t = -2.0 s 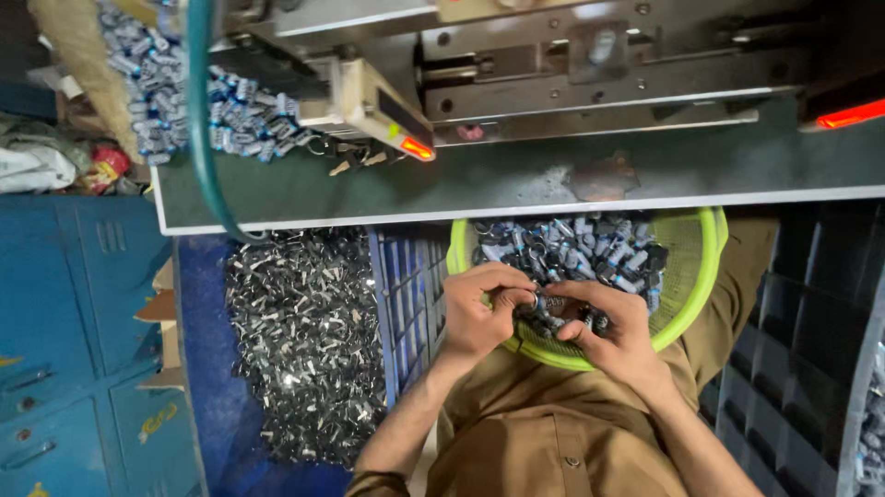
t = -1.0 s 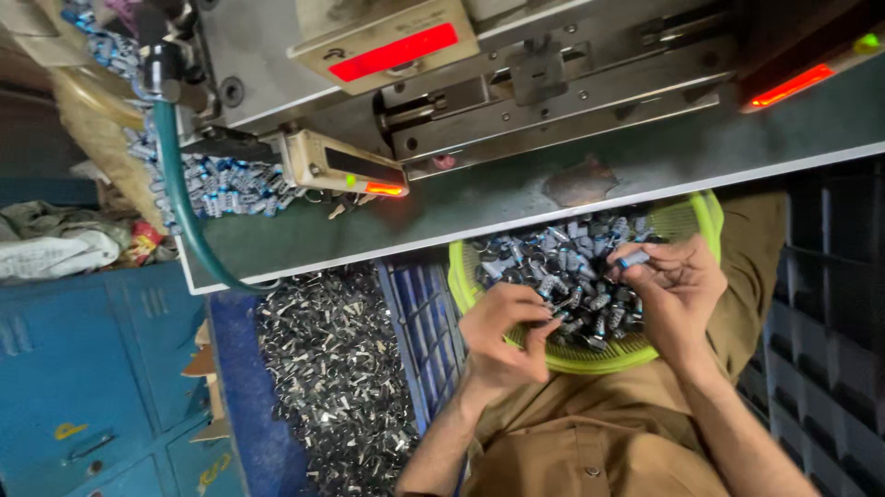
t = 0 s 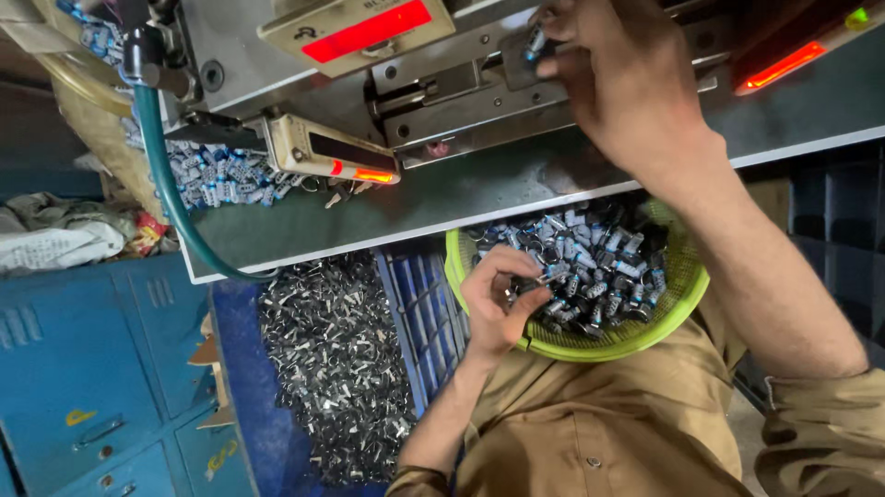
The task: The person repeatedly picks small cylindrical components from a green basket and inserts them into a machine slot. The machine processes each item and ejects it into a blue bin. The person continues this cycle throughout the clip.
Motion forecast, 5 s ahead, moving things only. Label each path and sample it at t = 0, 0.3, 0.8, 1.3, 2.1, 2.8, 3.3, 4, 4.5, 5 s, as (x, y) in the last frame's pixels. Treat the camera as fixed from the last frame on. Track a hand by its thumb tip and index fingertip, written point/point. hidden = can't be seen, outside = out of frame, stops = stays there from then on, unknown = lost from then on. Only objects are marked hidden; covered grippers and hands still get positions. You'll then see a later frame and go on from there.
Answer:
grey and blue lock cylinder: hidden hidden (552, 263) (570, 261) (627, 146) (581, 87) (545, 41) (545, 41) hidden hidden
black-headed keys on ring: hidden hidden (517, 271) (541, 264) hidden hidden hidden hidden hidden hidden
grey and blue lock cylinder: hidden hidden hidden hidden hidden hidden (486, 300) (592, 263) (679, 192) (552, 29)
left hand: (551, 293)/(533, 275) (561, 291)/(544, 274) (550, 285)/(532, 264) (565, 275)/(557, 258) (496, 323)/(514, 300) (524, 281)/(525, 270) (526, 284)/(519, 281) (571, 277)/(565, 265) (543, 285)/(539, 278) (543, 287)/(553, 299)
right hand: (573, 57)/(556, 33) (567, 73)/(546, 56) (572, 255)/(564, 243) (584, 256)/(597, 253) (619, 137)/(653, 133) (609, 42)/(593, 56) (605, 179)/(606, 141) (606, 262)/(613, 247) (684, 188)/(729, 172) (580, 30)/(579, 28)

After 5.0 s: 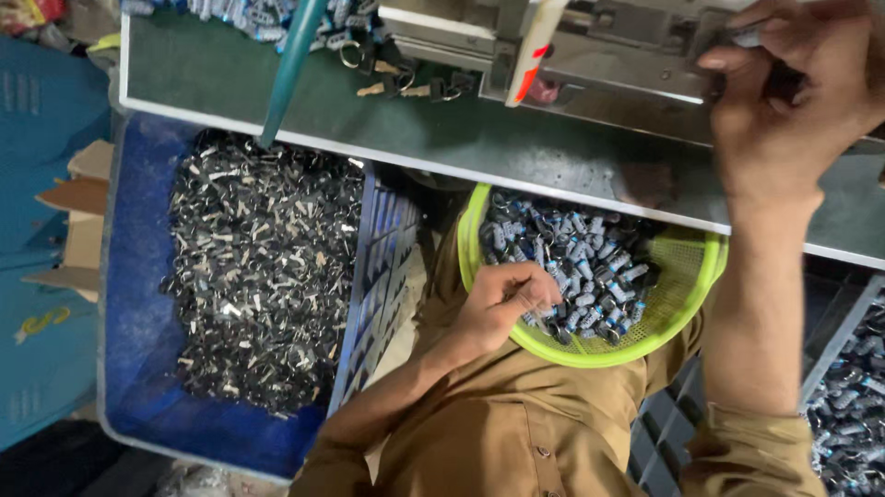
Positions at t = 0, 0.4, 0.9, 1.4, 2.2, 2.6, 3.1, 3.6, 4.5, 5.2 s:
grey and blue lock cylinder: (747, 36) (731, 44) (731, 44) hidden hidden hidden hidden hidden hidden hidden
grey and blue lock cylinder: hidden (574, 273) (609, 276) (648, 253) (689, 138) (720, 53) (720, 53) hidden hidden hidden
black-headed keys on ring: hidden (526, 271) (563, 264) hidden hidden hidden hidden hidden hidden hidden
grey and blue lock cylinder: hidden hidden hidden hidden hidden (582, 275) (597, 280) (767, 104) hidden hidden
grey and blue lock cylinder: hidden hidden hidden hidden hidden hidden hidden hidden (568, 273) (616, 255)
left hand: (551, 284)/(551, 298) (548, 272)/(550, 287) (588, 270)/(587, 254) (530, 290)/(532, 289) (538, 294)/(548, 280) (572, 277)/(571, 257) (581, 284)/(578, 273) (552, 271)/(561, 270) (569, 287)/(563, 268) (538, 321)/(540, 286)
right hand: (747, 53)/(761, 50) (588, 291)/(597, 242) (614, 273)/(657, 273) (647, 247)/(675, 255) (751, 154)/(730, 159) (579, 281)/(591, 265) (589, 283)/(612, 275) (747, 102)/(796, 103) (578, 280)/(579, 275) (614, 255)/(648, 255)

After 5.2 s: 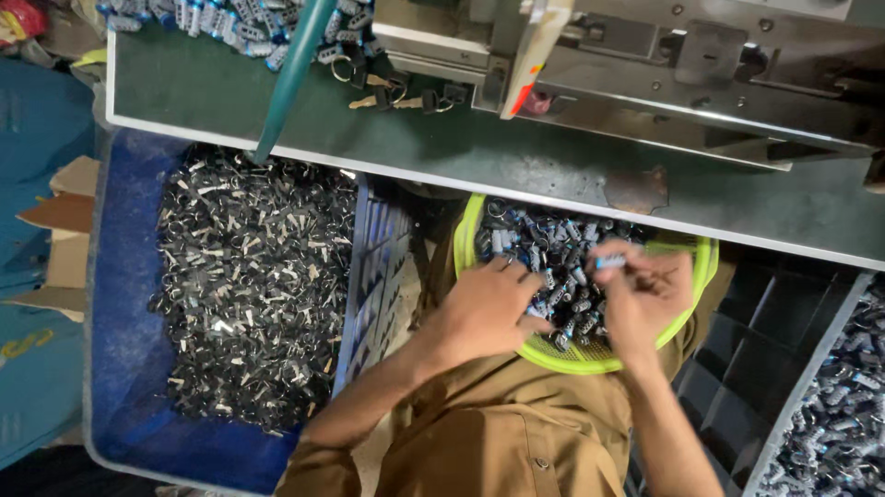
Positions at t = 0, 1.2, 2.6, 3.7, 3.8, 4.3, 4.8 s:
grey and blue lock cylinder: (610, 261) (713, 51) hidden hidden hidden hidden hidden
grey and blue lock cylinder: hidden (546, 282) (590, 292) (710, 52) (710, 52) hidden hidden
grey and blue lock cylinder: hidden hidden hidden hidden hidden (555, 308) (584, 300)
left hand: (535, 329)/(536, 294) (546, 301)/(539, 289) (550, 306)/(568, 295) (521, 302)/(524, 294) (518, 304)/(517, 306) (537, 318)/(545, 303) (567, 310)/(563, 296)
right hand: (608, 261)/(641, 260) (566, 305)/(585, 265) (592, 291)/(615, 285) (596, 284)/(591, 282) (590, 297)/(585, 296) (560, 311)/(569, 295) (582, 301)/(594, 292)

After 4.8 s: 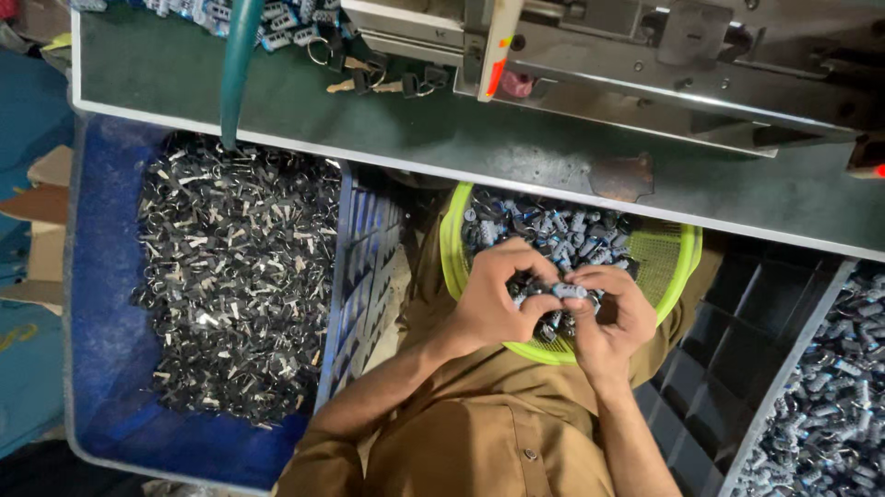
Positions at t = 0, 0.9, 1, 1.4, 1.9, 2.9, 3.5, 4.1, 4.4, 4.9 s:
grey and blue lock cylinder: (570, 290) (695, 24) (684, 39) (683, 33) (682, 42) (682, 42) hidden hidden hidden hidden
black-headed keys on ring: (527, 287) (533, 288) (530, 287) (520, 266) hidden hidden hidden hidden hidden hidden
grey and blue lock cylinder: hidden hidden hidden hidden (557, 271) (583, 241) (685, 33) (673, 44) (673, 44) hidden
left hand: (552, 300)/(547, 286) (547, 297)/(554, 287) (541, 289)/(552, 282) (528, 266)/(541, 265) (523, 257)/(532, 248) (493, 300)/(505, 275) (527, 292)/(531, 290) (544, 290)/(559, 271) (572, 296)/(552, 270) (540, 303)/(565, 291)
right hand: (568, 290)/(579, 282) (727, 40)/(723, 33) (717, 41)/(715, 24) (722, 41)/(710, 23) (560, 273)/(560, 258) (583, 248)/(604, 233) (714, 45)/(716, 35) (555, 292)/(559, 269) (580, 288)/(584, 281) (576, 284)/(596, 276)

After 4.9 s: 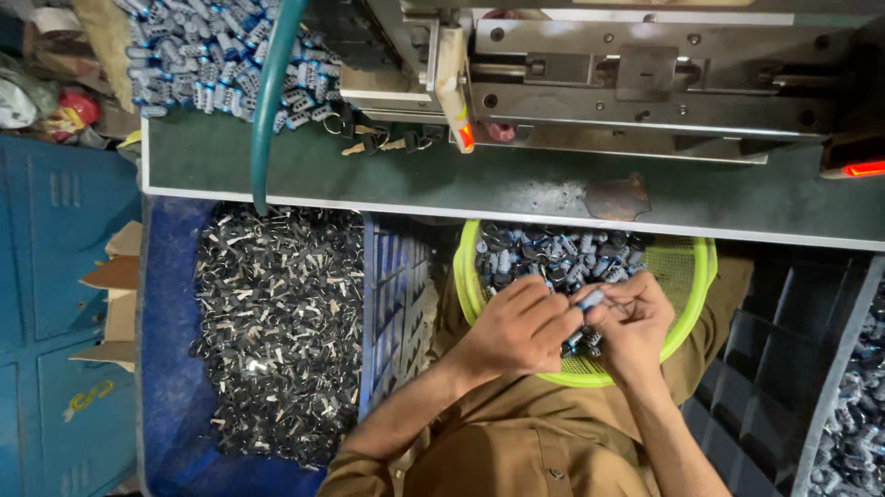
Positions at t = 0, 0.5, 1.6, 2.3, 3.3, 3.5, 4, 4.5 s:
grey and blue lock cylinder: (589, 300) (682, 74) (647, 74) hidden hidden hidden hidden hidden
grey and blue lock cylinder: hidden hidden (596, 289) (693, 218) (645, 70) (645, 70) hidden hidden
left hand: (556, 326)/(576, 313) (558, 326)/(576, 317) (572, 301)/(568, 288) (565, 353)/(562, 311) (563, 294)/(567, 271) (555, 288)/(559, 263) (533, 294)/(532, 280) (575, 320)/(568, 305)
right hand: (593, 304)/(614, 294) (699, 77)/(733, 75) (595, 296)/(617, 280) (691, 211)/(741, 221) (603, 307)/(596, 304) (612, 339)/(613, 333) (561, 317)/(558, 297) (594, 310)/(603, 307)

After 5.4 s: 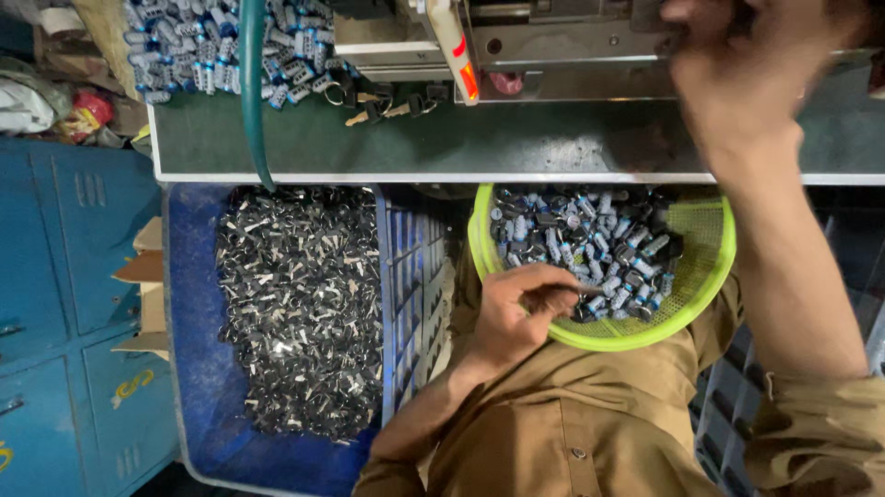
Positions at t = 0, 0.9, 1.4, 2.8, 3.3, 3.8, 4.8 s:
grey and blue lock cylinder: hidden (588, 264) (593, 261) outside hidden hidden hidden
grey and blue lock cylinder: hidden hidden hidden hidden (597, 288) (612, 264) (613, 255)
black-headed keys on ring: hidden hidden hidden hidden (615, 296) (585, 270) (583, 267)
left hand: (577, 299)/(577, 287) (588, 267)/(576, 243) (563, 293)/(566, 273) (573, 279)/(571, 283) (566, 292)/(557, 291) (570, 270)/(565, 267) (594, 278)/(596, 260)
right hand: (706, 4)/(696, 12) (602, 268)/(606, 265) (597, 261)/(618, 247) (608, 284)/(608, 278) (583, 293)/(590, 261) (617, 269)/(619, 259) (617, 267)/(633, 249)

